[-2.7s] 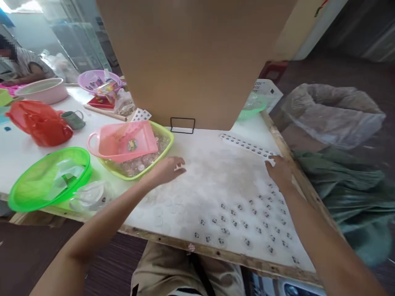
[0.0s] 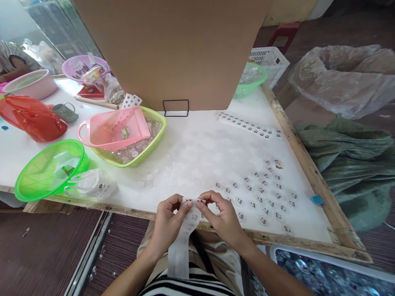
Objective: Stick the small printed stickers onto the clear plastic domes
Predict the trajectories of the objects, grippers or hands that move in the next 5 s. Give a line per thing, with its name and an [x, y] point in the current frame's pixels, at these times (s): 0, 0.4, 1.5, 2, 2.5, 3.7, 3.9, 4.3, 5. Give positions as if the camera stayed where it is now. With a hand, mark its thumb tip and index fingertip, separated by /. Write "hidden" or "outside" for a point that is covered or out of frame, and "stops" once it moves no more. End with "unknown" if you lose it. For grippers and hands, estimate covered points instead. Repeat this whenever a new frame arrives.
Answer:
white strip of printed stickers: [184, 230] [190, 232] [198, 230] [196, 229] [196, 227] [185, 242] [193, 219] [185, 229] [182, 233]
left hand: [192, 201]/[185, 212] [197, 204]/[184, 219] [201, 210]/[189, 222] [198, 210]/[186, 223] [198, 209]/[187, 222] [190, 202]/[190, 200] [198, 214]/[202, 204] [188, 206]/[184, 185] [190, 202]/[192, 207]
right hand: [197, 203]/[197, 202] [202, 200]/[202, 186] [269, 153]/[277, 145] unknown

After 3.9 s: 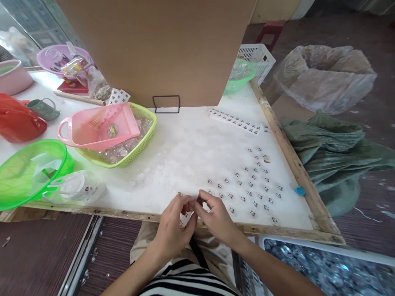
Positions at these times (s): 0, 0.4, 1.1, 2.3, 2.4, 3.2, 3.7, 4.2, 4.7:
white strip of printed stickers: [184, 220] [177, 229] [175, 234] [182, 235] [182, 234] [183, 233] [182, 235] [182, 234] [181, 231]
left hand: [190, 213]/[194, 203] [180, 205]/[175, 184] [182, 202]/[184, 206] [185, 207]/[179, 221] [186, 207]/[179, 221] [186, 206]/[181, 220] [187, 208]/[180, 222] [186, 205]/[181, 219] [187, 203]/[187, 210]
right hand: [190, 203]/[194, 211] [190, 201]/[193, 208] [193, 202]/[192, 202] [242, 160]/[258, 151] [242, 161]/[255, 153] [242, 162]/[247, 152] [242, 159]/[241, 161] [233, 163]/[233, 167] [193, 204]/[195, 211]

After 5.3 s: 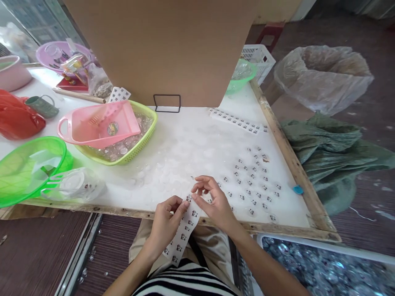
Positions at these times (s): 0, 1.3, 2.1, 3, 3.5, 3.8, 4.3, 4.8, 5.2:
white strip of printed stickers: [183, 229] [184, 227] [183, 227] [185, 215] stops
right hand: [195, 193]/[197, 181] [231, 163]/[233, 154] [232, 159]/[232, 156] [192, 200]/[191, 200] [191, 197]/[191, 184] [207, 179]/[213, 170] [216, 173]/[220, 165] [221, 166]/[224, 164] [217, 166]/[217, 168]

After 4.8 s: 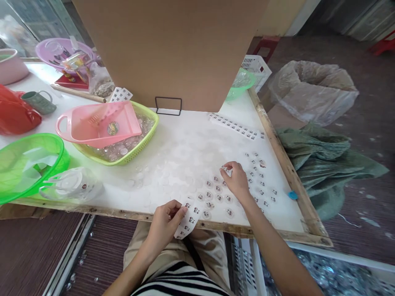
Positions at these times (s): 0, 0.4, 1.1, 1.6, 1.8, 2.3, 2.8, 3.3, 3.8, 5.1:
left hand: [188, 207]/[184, 217] [188, 207]/[185, 218] [185, 203]/[182, 214] [187, 202]/[187, 205] [187, 201]/[185, 210] [188, 203]/[184, 214] [186, 205]/[180, 218] [185, 205]/[180, 218] [185, 205]/[180, 218] [185, 202]/[186, 207]
right hand: [221, 170]/[223, 167] [217, 170]/[216, 171] [200, 189]/[199, 188] [190, 203]/[192, 210] [191, 202]/[190, 203] [192, 197]/[193, 184] [214, 172]/[221, 164] [207, 174]/[205, 167] [222, 160]/[222, 161] [188, 205]/[191, 208]

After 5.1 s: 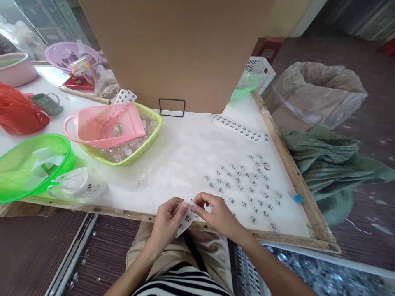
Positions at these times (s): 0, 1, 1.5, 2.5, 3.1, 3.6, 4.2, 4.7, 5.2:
white strip of printed stickers: [186, 218] [186, 218] [189, 215] [189, 213] [189, 213] [187, 212] [189, 214] [189, 215] [197, 215]
left hand: [189, 204]/[189, 208] [185, 202]/[176, 216] [189, 206]/[181, 218] [189, 204]/[182, 216] [189, 203]/[181, 216] [187, 201]/[180, 215] [190, 202]/[189, 203] [188, 201]/[183, 212] [191, 207]/[186, 220]
right hand: [191, 206]/[195, 210] [198, 202]/[200, 206] [222, 171]/[233, 161] [236, 160]/[240, 151] [243, 156]/[242, 157] [238, 159]/[238, 162] [190, 205]/[197, 214] [199, 202]/[199, 205] [214, 182]/[221, 172]

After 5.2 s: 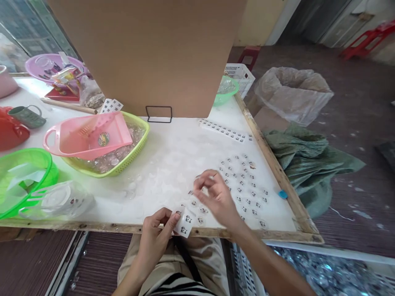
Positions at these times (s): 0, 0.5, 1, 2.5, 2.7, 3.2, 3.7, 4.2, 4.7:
white strip of printed stickers: [185, 222] [185, 224] [184, 220] [183, 221] [182, 222] [180, 214] [179, 227] [180, 232] [191, 249]
left hand: [178, 214]/[174, 228] [178, 214]/[175, 231] [178, 210]/[174, 227] [178, 211]/[174, 228] [177, 212]/[173, 228] [174, 206]/[173, 220] [175, 215]/[173, 226] [173, 218]/[162, 240] [187, 240]/[168, 257]
right hand: [197, 187]/[204, 177] [241, 140]/[249, 135] unknown

